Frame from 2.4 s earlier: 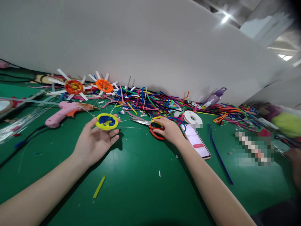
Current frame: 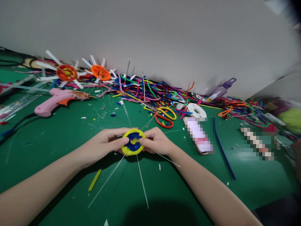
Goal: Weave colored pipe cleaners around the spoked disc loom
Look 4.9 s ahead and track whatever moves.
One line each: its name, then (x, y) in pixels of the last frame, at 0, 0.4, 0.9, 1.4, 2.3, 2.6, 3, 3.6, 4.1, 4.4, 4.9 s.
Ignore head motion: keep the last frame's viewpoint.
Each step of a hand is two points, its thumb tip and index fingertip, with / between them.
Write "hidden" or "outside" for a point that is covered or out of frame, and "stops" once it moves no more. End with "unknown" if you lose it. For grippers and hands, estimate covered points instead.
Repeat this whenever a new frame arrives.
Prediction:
yellow and blue spoked disc loom: (134, 142) (159, 107) (134, 130) (134, 132) (129, 131) (129, 131) (133, 137) (131, 137) (132, 136) (131, 135) (129, 136)
left hand: (130, 138)/(136, 131) (98, 110)/(103, 107) (93, 111)/(97, 112) (123, 132)/(123, 126) (121, 127)/(121, 130) (121, 127)/(122, 130) (126, 133)/(127, 135) (111, 117)/(112, 123) (100, 110)/(101, 108) (115, 124)/(122, 113) (131, 144)/(136, 127)
right hand: (138, 141)/(143, 148) (162, 112)/(168, 122) (144, 135)/(143, 138) (152, 130)/(151, 124) (155, 126)/(154, 129) (160, 123)/(160, 128) (123, 149)/(129, 124) (122, 147)/(127, 129) (131, 141)/(134, 124) (137, 134)/(135, 130) (137, 134)/(134, 138)

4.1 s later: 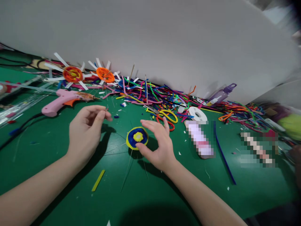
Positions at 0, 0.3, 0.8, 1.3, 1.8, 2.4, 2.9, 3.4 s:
left hand: (107, 113)/(108, 110) (121, 127)/(128, 116) (136, 146)/(141, 129) (137, 146)/(139, 122) stops
right hand: (136, 143)/(140, 127) (142, 137)/(140, 133) (142, 137)/(140, 140) (138, 136)/(135, 134) (138, 133)/(133, 135) (151, 116)/(149, 119) (143, 128)/(139, 125) (145, 126)/(145, 129)

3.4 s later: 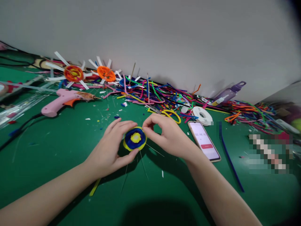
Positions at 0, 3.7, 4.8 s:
left hand: (135, 148)/(138, 127) (117, 154)/(120, 160) (109, 127)/(108, 127)
right hand: (145, 129)/(144, 133) (169, 109)/(165, 107) (159, 80)/(154, 80)

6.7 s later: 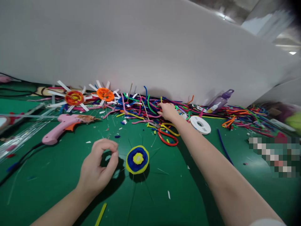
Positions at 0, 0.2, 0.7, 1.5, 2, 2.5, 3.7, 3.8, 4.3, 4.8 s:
black pipe cleaner: hidden hidden hidden hidden (152, 97) (163, 100) (163, 117) stops
right hand: (158, 112)/(157, 106) (156, 113)/(153, 111) (182, 102)/(179, 101) (157, 107)/(156, 105) (160, 104)/(158, 103) (169, 99)/(169, 98) (167, 111)/(160, 109) (169, 112)/(163, 110) (167, 112)/(163, 110) (165, 109)/(161, 108)

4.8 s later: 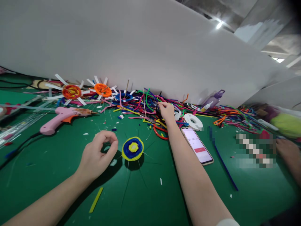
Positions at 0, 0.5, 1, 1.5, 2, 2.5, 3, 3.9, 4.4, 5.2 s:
black pipe cleaner: (157, 110) (157, 110) (157, 110) (158, 118) (160, 112) (165, 90) (126, 119) (121, 123) (115, 115) (119, 117)
purple pipe cleaner: hidden (171, 72) (157, 104) (155, 99) (155, 99) (155, 99) hidden hidden hidden hidden
left hand: (116, 140)/(115, 141) (117, 140)/(115, 141) (117, 140)/(116, 140) (117, 140)/(116, 140) (117, 140)/(116, 141) (117, 140)/(116, 141) (118, 140)/(116, 141) (110, 134)/(108, 131) (108, 129)/(104, 116) (99, 131)/(91, 124)
right hand: (160, 105)/(156, 104) (167, 96)/(162, 93) (161, 106)/(158, 106) (159, 120)/(158, 117) (159, 107)/(159, 105) (165, 89)/(169, 90) (147, 102)/(144, 98) (132, 119)/(129, 121) (126, 114)/(124, 114) (143, 107)/(142, 108)

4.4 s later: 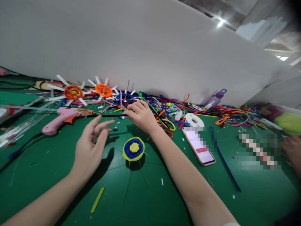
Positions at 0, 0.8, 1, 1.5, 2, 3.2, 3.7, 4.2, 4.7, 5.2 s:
yellow and blue spoked disc loom: (134, 149) (134, 149) (134, 149) (134, 149) (134, 149) (134, 149) (135, 145) (130, 149) (124, 143) (118, 136)
black pipe cleaner: (115, 116) (119, 117) (120, 117) (114, 113) (105, 126) (161, 173) (160, 173) (153, 192) (155, 171) (159, 168)
left hand: (109, 129)/(104, 116) (100, 131)/(92, 124) (104, 134)/(92, 126) (105, 137)/(91, 126) (107, 138)/(95, 124) (136, 161)/(134, 140) (129, 154)/(128, 144) (118, 155)/(122, 159) (117, 148)/(117, 143) (111, 144)/(111, 137)
right hand: (127, 114)/(125, 114) (143, 106)/(143, 108) (150, 104)/(149, 106) (159, 100)/(157, 96) (109, 130)/(107, 128) (151, 138)/(147, 143) (153, 141)/(147, 144) (147, 163)/(137, 161) (161, 136)/(158, 128) (160, 133)/(163, 120)

